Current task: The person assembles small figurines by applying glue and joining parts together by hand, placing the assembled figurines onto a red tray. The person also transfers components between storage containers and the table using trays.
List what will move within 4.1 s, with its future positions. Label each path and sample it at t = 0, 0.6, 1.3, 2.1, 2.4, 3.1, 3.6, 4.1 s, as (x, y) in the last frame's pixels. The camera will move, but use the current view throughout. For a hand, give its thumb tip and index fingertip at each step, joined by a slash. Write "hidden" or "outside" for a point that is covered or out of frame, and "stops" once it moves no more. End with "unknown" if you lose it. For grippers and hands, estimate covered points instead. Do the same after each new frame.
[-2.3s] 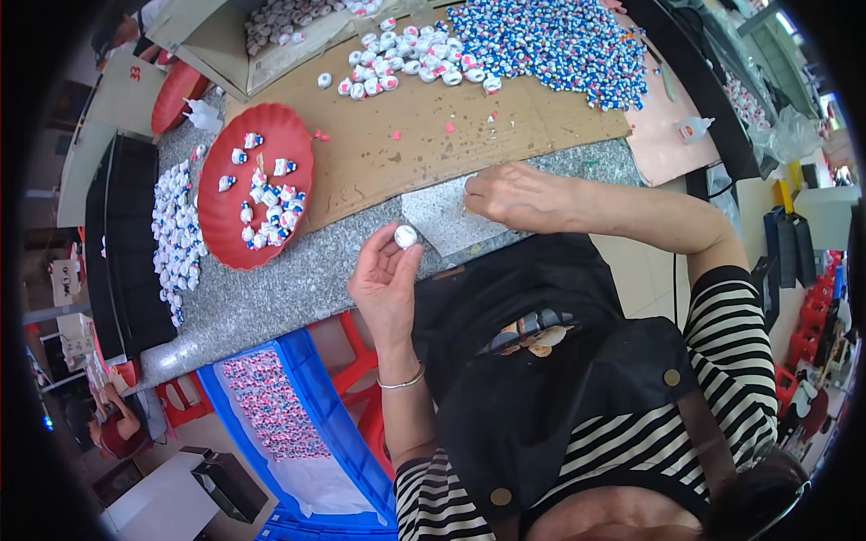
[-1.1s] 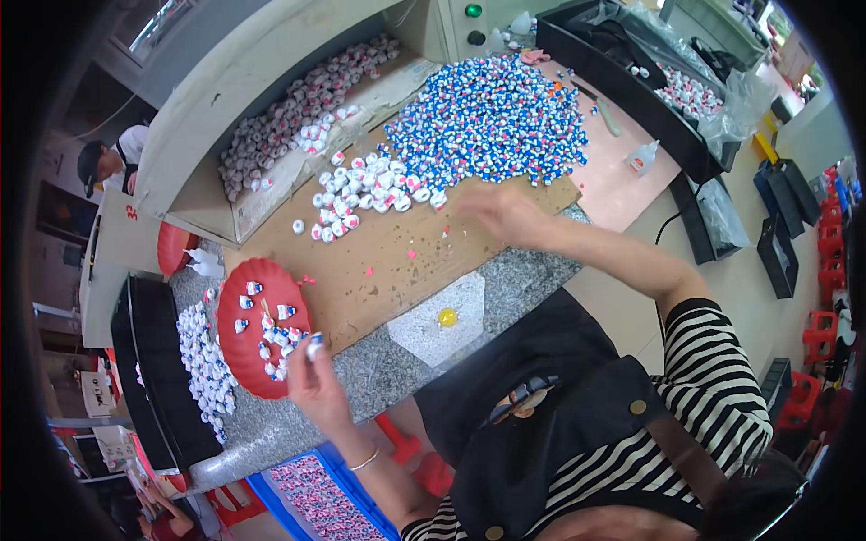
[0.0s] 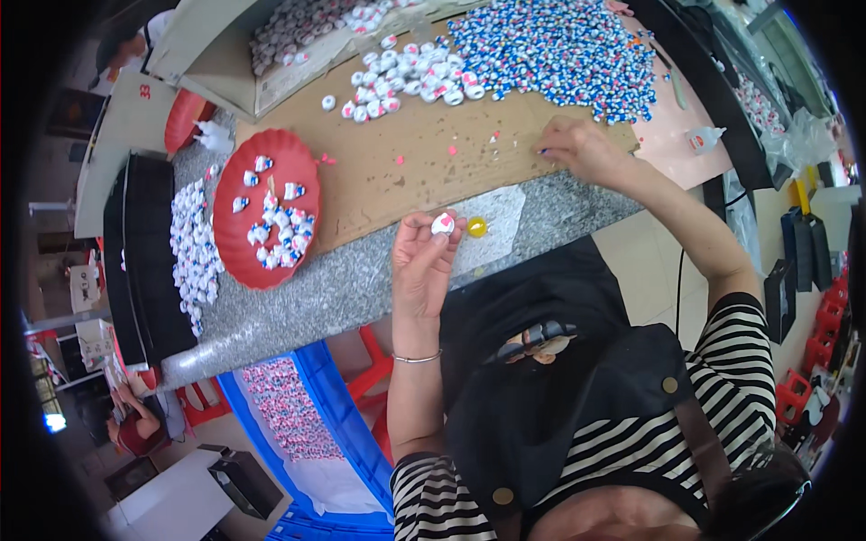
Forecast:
white figurine head: (442, 225) (426, 265) (456, 243) (368, 243) (299, 238) hidden hidden hidden
blue figurine body: (544, 151) (519, 178) (478, 223) (380, 234) hidden hidden hidden hidden
white figurine head: (453, 97) (453, 97) (453, 97) (453, 97) (453, 97) (423, 146) (420, 268) (444, 254)
blue figurine body: hidden hidden hidden hidden hidden (538, 152) (509, 185) (474, 224)
left hand: (440, 235)/(431, 210) (436, 275)/(419, 244) (465, 254)/(451, 235) (370, 250)/(368, 227) (312, 221)/(295, 204) (433, 157)/(427, 133) (426, 276)/(413, 246) (456, 264)/(437, 244)
right hand: (546, 158)/(537, 149) (501, 233)/(482, 226) (488, 228)/(481, 220) (487, 194)/(476, 184) (501, 108)/(492, 100) (546, 158)/(545, 154) (498, 233)/(488, 226) (487, 228)/(478, 220)

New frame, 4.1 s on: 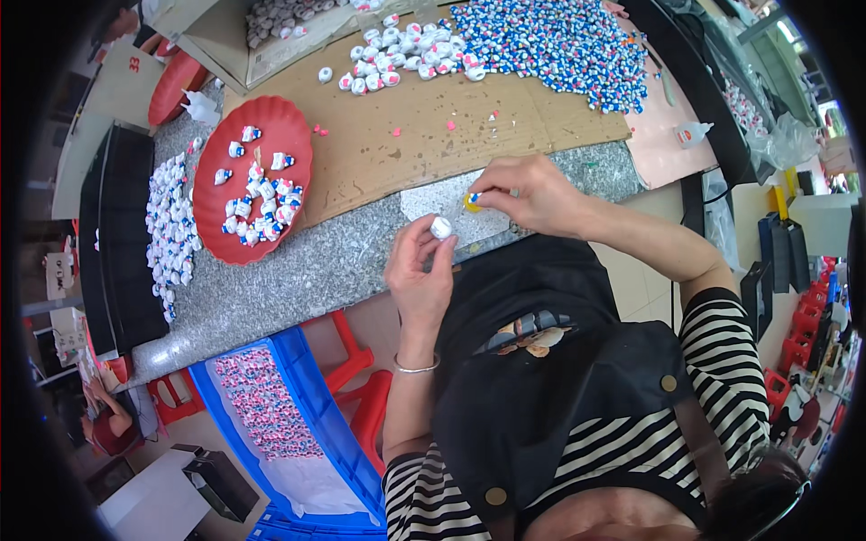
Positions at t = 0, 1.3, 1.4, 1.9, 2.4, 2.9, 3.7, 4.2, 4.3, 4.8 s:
white figurine head: (475, 73) (475, 73) (475, 73) (471, 87) (406, 232) (413, 241) (480, 221) (299, 206) hidden hidden
blue figurine body: hidden hidden hidden (541, 128) (535, 145) (521, 169) (491, 219) (305, 196) hidden hidden
white figurine head: (471, 61) (471, 61) (471, 61) (471, 61) (471, 61) (471, 61) (471, 61) (471, 61) (471, 61) (452, 87)
left hand: (451, 239)/(433, 217) (335, 166)/(322, 143) (421, 122)/(416, 105) (473, 93)/(464, 82) (412, 239)/(404, 212) (426, 255)/(410, 224) (479, 228)/(492, 203) (315, 216)/(300, 186) (268, 222)/(245, 194) (462, 72)/(462, 63)
right hand: (486, 202)/(478, 194) (527, 85)/(523, 82) (528, 90)/(523, 84) (548, 132)/(541, 123) (540, 150)/(539, 143) (494, 209)/(484, 204) (506, 223)/(497, 210) (502, 114)/(492, 105) (503, 85)/(494, 77) (519, 110)/(514, 102)

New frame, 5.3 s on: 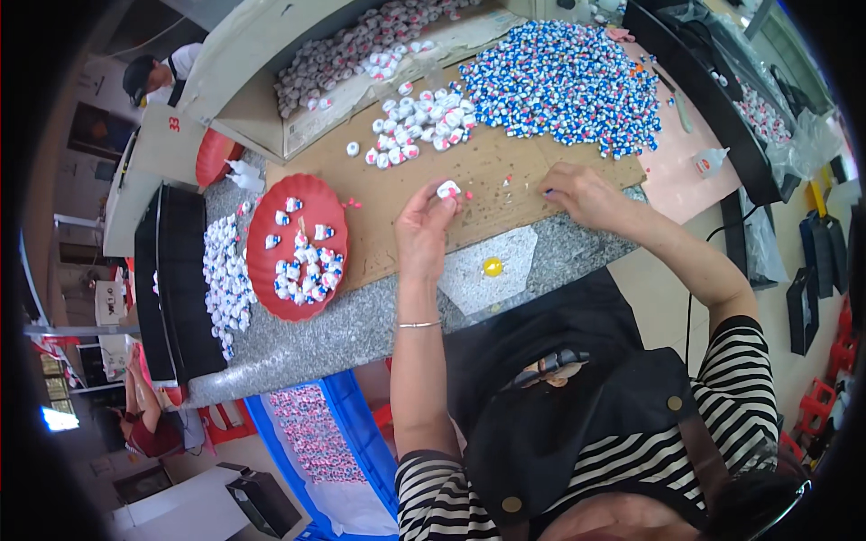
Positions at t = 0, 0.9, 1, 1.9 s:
white figurine head: (448, 191) (481, 230) (472, 232) (381, 261)
left hand: (451, 200)/(445, 177) (489, 242)/(479, 219) (481, 246)/(470, 222) (384, 274)/(371, 249)
right hand: (549, 198)/(543, 190) (495, 231)/(494, 224) (489, 235)/(487, 227) (335, 171)/(329, 161)

